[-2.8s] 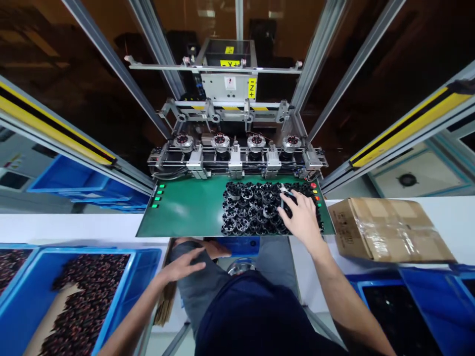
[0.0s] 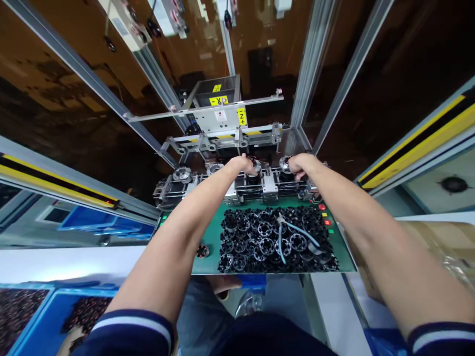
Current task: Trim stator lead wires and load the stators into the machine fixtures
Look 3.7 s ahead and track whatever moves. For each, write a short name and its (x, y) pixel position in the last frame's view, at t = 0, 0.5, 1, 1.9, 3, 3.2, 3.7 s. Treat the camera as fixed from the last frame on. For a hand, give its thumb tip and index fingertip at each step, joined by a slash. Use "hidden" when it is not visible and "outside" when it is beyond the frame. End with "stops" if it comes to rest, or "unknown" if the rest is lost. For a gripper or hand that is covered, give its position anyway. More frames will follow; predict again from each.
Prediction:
copper-wound stator: (252, 164) hidden hidden hidden (192, 255) stops
copper-wound stator: (287, 163) (274, 182) (259, 312) (198, 248) (203, 253) stops
black unwound stator: hidden hidden hidden hidden (218, 263) (186, 232) (188, 186)
black unwound stator: hidden hidden hidden hidden (243, 260) (230, 227) (234, 176)
right hand: (293, 175)/(293, 175) (275, 195)/(280, 198) (264, 342)/(260, 334) (196, 251)/(205, 248) (238, 273)/(240, 266) (225, 240)/(228, 213) (229, 188)/(234, 176)

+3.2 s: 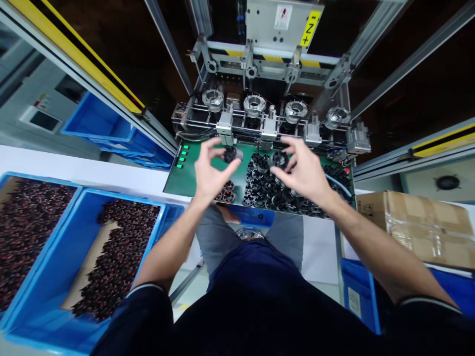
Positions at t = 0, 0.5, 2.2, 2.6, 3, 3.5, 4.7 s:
black unwound stator: (231, 155) (221, 112) (226, 121) (224, 117) (211, 124) (203, 155) (201, 148)
black unwound stator: (280, 159) (276, 114) (277, 122) (274, 123) (271, 103) (255, 97) (245, 107)
left hand: (238, 159)/(226, 145) (235, 119)/(223, 110) (236, 128)/(228, 112) (232, 116)/(224, 109) (218, 130)/(210, 118) (204, 158)/(201, 150) (191, 150)/(202, 151)
right hand: (274, 170)/(278, 146) (267, 127)/(273, 115) (265, 132)/(273, 115) (266, 127)/(270, 116) (258, 113)/(268, 98) (253, 103)/(252, 89) (235, 123)/(240, 103)

